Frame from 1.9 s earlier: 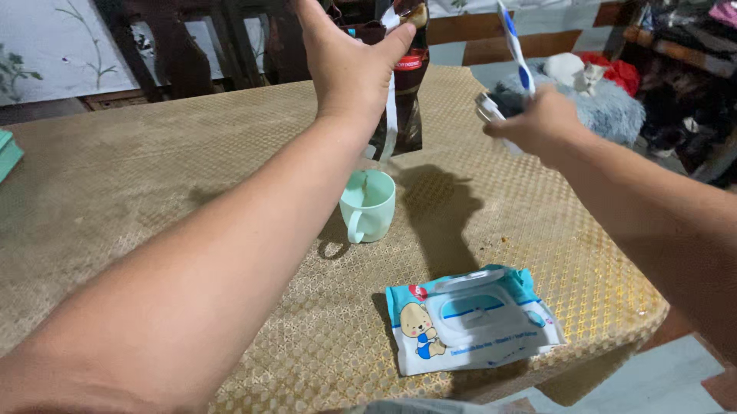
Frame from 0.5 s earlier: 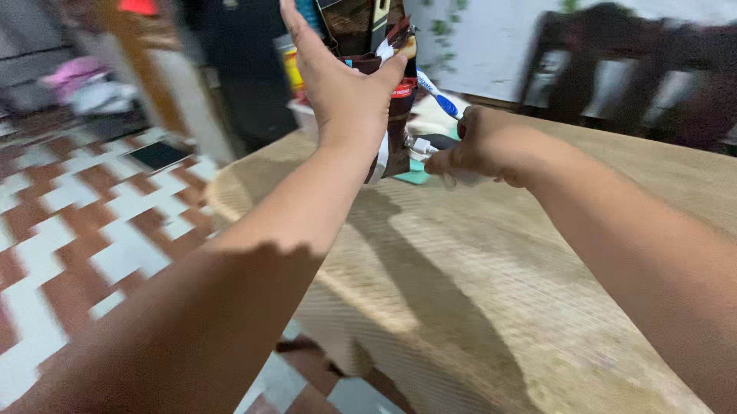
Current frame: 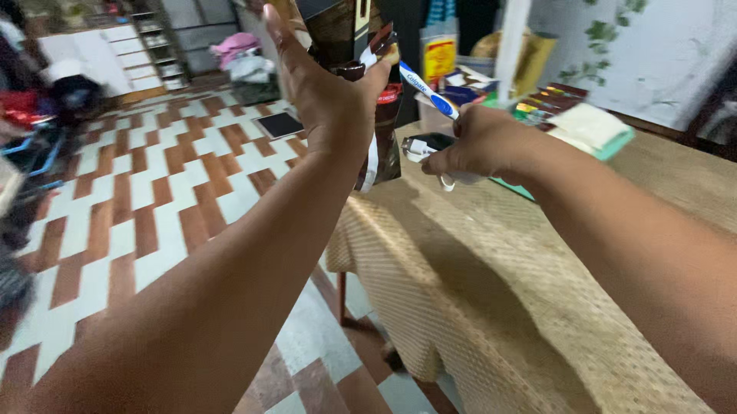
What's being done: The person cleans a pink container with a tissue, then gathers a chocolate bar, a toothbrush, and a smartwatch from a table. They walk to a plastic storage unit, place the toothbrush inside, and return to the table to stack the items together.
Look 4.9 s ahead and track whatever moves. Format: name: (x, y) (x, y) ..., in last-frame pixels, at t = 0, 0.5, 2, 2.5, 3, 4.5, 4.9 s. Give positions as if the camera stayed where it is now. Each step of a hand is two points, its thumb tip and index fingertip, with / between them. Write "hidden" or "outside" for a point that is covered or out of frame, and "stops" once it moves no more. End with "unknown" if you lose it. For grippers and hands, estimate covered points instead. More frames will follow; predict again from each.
dark brown snack bag bunched with an open box and cutter: (366, 71) (245, 71) outside outside outside outside outside
blue and white toothbrush: (435, 99) (319, 74) (70, 31) (21, 31) outside outside outside
small white charger with cable: (428, 151) (339, 135) (110, 92) (57, 87) outside outside outside
left hand: (386, 57)/(264, 6) (267, 57)/(131, 18) (13, 48)/outside outside outside outside outside
right hand: (426, 171)/(460, 141) (326, 147)/(342, 137) (102, 88)/(122, 74) (58, 81)/(73, 69) outside outside outside

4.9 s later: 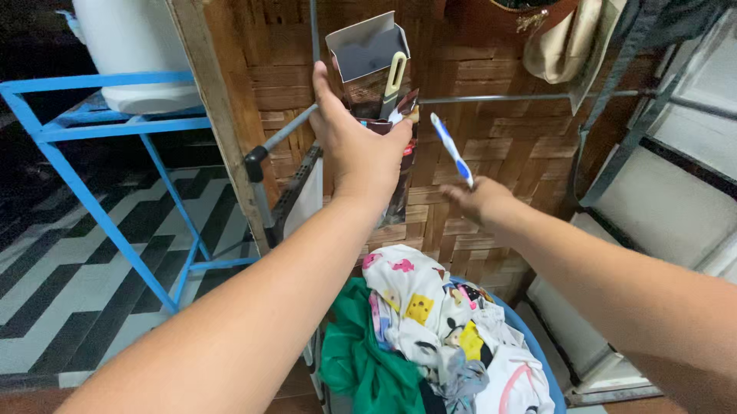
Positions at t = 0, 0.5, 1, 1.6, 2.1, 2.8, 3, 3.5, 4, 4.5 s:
dark brown snack bag bunched with an open box and cutter: (383, 113) (399, 111) (517, 141) outside outside outside outside outside outside outside
blue and white toothbrush: (454, 153) (459, 156) (572, 215) outside outside outside outside outside outside outside
left hand: (408, 123)/(312, 64) (425, 122)/(328, 54) (550, 153)/(450, 61) outside/(690, 38) outside outside outside outside outside outside
right hand: (441, 186)/(462, 195) (479, 174)/(466, 180) (594, 231)/(583, 215) outside outside outside outside outside unknown

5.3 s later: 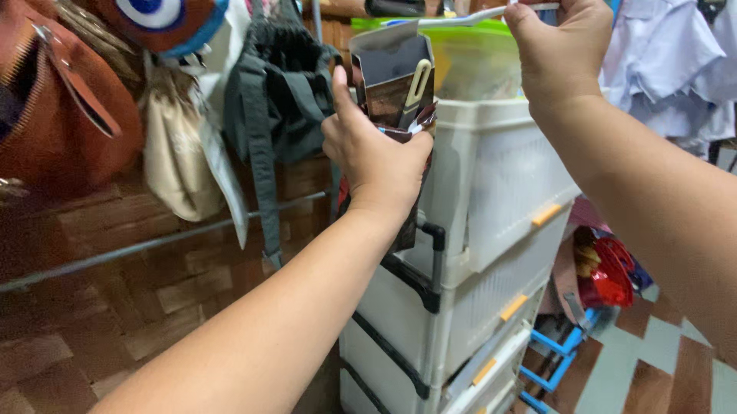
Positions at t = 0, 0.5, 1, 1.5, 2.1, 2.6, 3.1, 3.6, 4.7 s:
dark brown snack bag bunched with an open box and cutter: (401, 124) (431, 116) (499, 109) (537, 139) (539, 134) (492, 154) (379, 194) outside hidden
blue and white toothbrush: (474, 17) (496, 27) (511, 35) (523, 40) hidden hidden hidden hidden hidden
left hand: (422, 129)/(332, 69) (451, 126)/(353, 46) (515, 117)/(431, 38) (554, 146)/(476, 73) (557, 141)/(477, 68) (511, 150)/(425, 82) (407, 174)/(253, 114) unknown

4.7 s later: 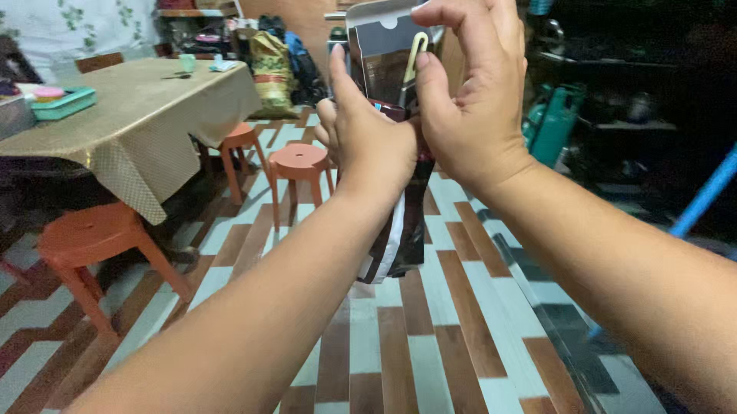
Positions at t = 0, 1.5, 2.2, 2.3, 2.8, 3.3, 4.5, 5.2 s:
dark brown snack bag bunched with an open box and cutter: (397, 127) (104, 61) (134, 71) (139, 72) (178, 72) (222, 63) (196, 46) (199, 94)
black-handled scissors: hidden hidden hidden hidden (143, 37) (188, 36) (203, 64) (208, 60)
left hand: (425, 114)/(327, 47) (148, 56)/(69, 19) (156, 84)/(111, 64) (160, 83)/(119, 64) (193, 65)/(164, 54) (228, 56)/(207, 52) (175, 48)/(142, 60) (165, 91)/(150, 98)
right hand: (432, 62)/(426, 28) (115, 30)/(100, 12) (149, 57)/(147, 51) (153, 59)/(153, 55) (177, 56)/(184, 51) (225, 77)/(228, 42) (218, 84)/(211, 76) (223, 81)/(216, 79)

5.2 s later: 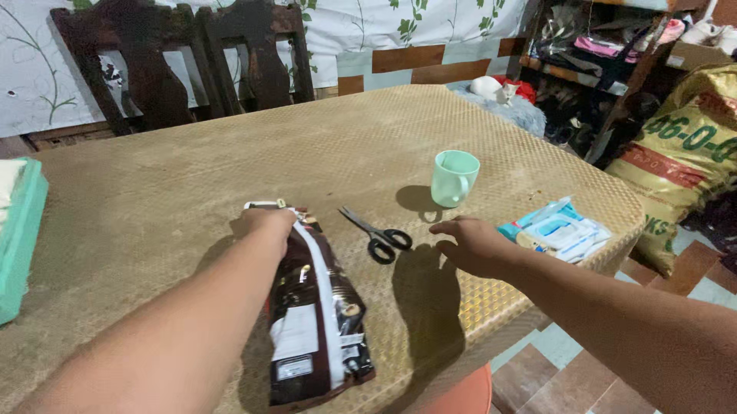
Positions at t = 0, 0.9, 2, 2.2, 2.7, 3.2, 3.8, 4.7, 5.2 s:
dark brown snack bag bunched with an open box and cutter: (313, 301) (331, 326) (331, 326) (331, 326) (331, 326) (326, 351) (336, 340) (618, 352) (703, 347)
blue and white baby wipes pack: (557, 232) (522, 240) (409, 220) (358, 201) (307, 254) (302, 257) (304, 225) (374, 210) (416, 205)
black-handled scissors: (375, 235) (375, 235) (375, 235) (375, 235) (375, 235) (375, 235) (375, 235) (419, 249) (458, 226)
left hand: (294, 217)/(265, 217) (482, 190)/(483, 153) (385, 182)/(392, 201) (334, 181)/(330, 178) (281, 251)/(279, 244) (293, 221)/(305, 228) (307, 211)/(298, 195) (367, 197)/(315, 167) (405, 192)/(348, 165)
right hand: (442, 245)/(435, 226) (544, 230)/(554, 226) (411, 185)/(407, 183) (380, 154)/(374, 145) (310, 251)/(310, 215) (308, 257)/(332, 201) (366, 195)/(359, 195) (408, 250)/(409, 235) (428, 227)/(419, 219)

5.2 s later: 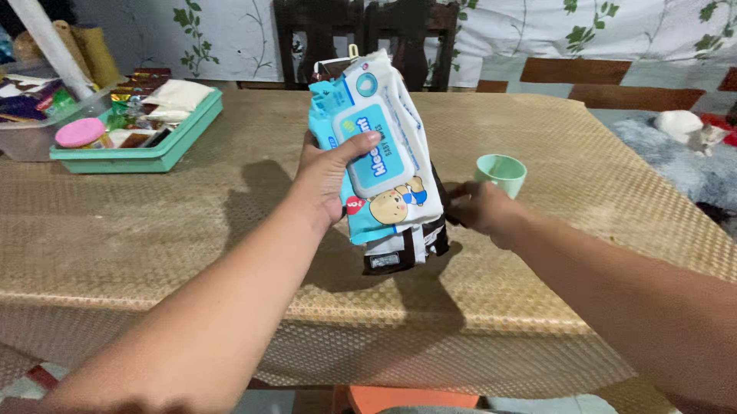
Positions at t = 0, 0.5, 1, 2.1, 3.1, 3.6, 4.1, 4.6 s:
dark brown snack bag bunched with an open box and cutter: (405, 246) (316, 244) (51, 194) outside outside outside outside outside
blue and white baby wipes pack: (375, 149) (320, 138) (120, 115) outside outside outside outside (207, 83)
black-handled scissors: (451, 205) (333, 179) (216, 154) (37, 81) outside hidden hidden hidden
left hand: (377, 139)/(352, 113) (316, 128)/(291, 105) (102, 104)/(94, 81) outside outside outside outside (185, 67)/(208, 56)
right hand: (447, 210)/(447, 204) (395, 175)/(384, 181) (254, 146)/(252, 140) (113, 81)/(116, 55) (76, 76)/(77, 62) (56, 89)/(74, 87) (119, 46)/(138, 47) (364, 111)/(388, 98)

